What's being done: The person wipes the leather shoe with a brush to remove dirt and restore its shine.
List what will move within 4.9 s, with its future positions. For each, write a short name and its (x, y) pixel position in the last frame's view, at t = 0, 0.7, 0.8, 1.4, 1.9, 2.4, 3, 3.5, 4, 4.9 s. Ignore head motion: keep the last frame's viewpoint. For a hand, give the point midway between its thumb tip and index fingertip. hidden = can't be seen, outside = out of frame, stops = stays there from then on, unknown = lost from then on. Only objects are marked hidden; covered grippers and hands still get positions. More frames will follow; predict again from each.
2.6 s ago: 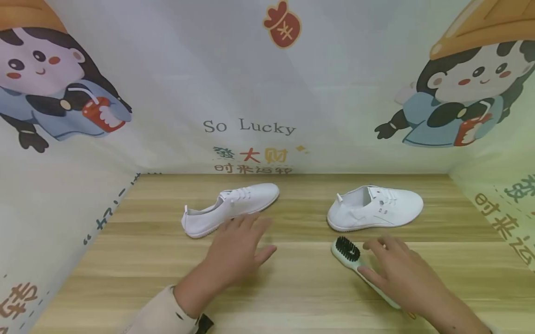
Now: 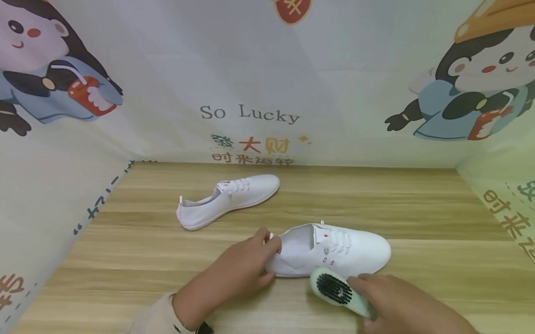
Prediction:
white leather shoe: (326, 251) (324, 254) (324, 255) (319, 259) (317, 257) (318, 255) (319, 282) (308, 275) (316, 280) (308, 280)
pale green shoe brush: (351, 298) (347, 303) (347, 302) (341, 292) (331, 283) (328, 274) (321, 271) (298, 265) (318, 266) (299, 268)
left hand: (271, 254) (269, 261) (269, 263) (261, 276) (264, 273) (268, 266) (266, 265) (263, 259) stops
right hand: (342, 299) (341, 300) (341, 300) (338, 295) (339, 286) (333, 274) (319, 267) (292, 259) (311, 258) (294, 261)

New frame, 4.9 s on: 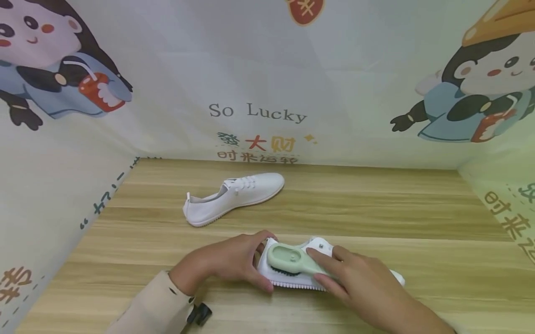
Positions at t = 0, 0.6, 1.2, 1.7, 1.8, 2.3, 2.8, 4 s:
pale green shoe brush: (306, 264) (322, 266) (337, 267) (318, 268) (322, 268) (337, 261) (338, 259) (314, 263)
right hand: (301, 258) (318, 261) (336, 260) (319, 264) (321, 263) (336, 255) (336, 255) (314, 260)

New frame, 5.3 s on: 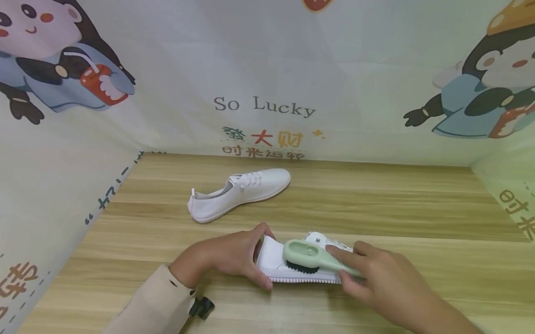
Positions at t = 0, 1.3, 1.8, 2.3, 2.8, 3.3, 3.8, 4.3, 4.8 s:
white leather shoe: (326, 273) (307, 271) (309, 271) (325, 269) (315, 270) (311, 271) (323, 269) stops
pale green shoe brush: (324, 259) (296, 256) (301, 256) (324, 254) (309, 254) (304, 255) (320, 254) (332, 252) (322, 254)
right hand: (322, 255) (295, 252) (301, 253) (321, 248) (307, 251) (303, 251) (319, 248) (330, 247) (319, 249)

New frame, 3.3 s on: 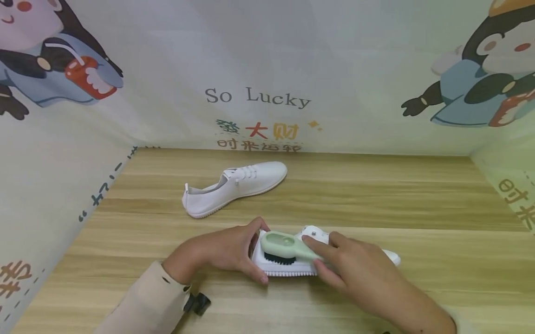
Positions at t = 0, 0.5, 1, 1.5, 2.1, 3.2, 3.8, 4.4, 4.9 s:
white leather shoe: (308, 265) (319, 263) (320, 266) (320, 264) (311, 266) (317, 263) (313, 265) (322, 261) (318, 265)
pale green shoe brush: (300, 250) (316, 249) (328, 247) (317, 249) (302, 252) (306, 249) (299, 250) (317, 246) (335, 244)
right hand: (299, 246) (314, 242) (326, 241) (315, 244) (303, 248) (312, 244) (305, 244) (320, 240) (332, 239)

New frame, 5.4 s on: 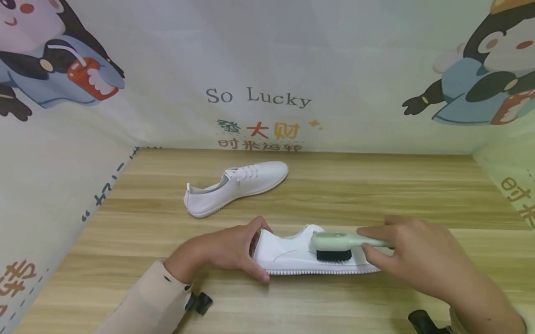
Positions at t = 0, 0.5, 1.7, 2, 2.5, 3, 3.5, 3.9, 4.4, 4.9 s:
pale green shoe brush: (353, 242) (345, 244) (306, 248) (301, 249) (303, 249) (309, 248) (309, 248) (314, 248) (337, 245) (355, 246)
right hand: (346, 235) (339, 238) (305, 243) (300, 244) (302, 244) (308, 244) (308, 244) (313, 243) (335, 241) (352, 239)

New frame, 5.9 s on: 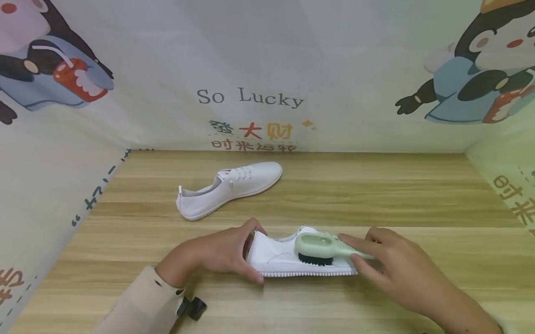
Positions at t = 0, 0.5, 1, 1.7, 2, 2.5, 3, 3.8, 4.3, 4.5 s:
white leather shoe: (308, 263) (304, 257) (301, 246) (295, 242) stops
pale green shoe brush: (336, 248) (344, 246) (354, 239) (339, 242) (345, 242) (359, 239) (339, 245) (362, 239) (342, 244) (341, 244)
left hand: (258, 251) (258, 250) (250, 240) stops
right hand: (334, 244) (341, 242) (350, 234) (337, 238) (342, 237) (354, 234) (337, 242) (358, 233) (339, 240) (337, 240)

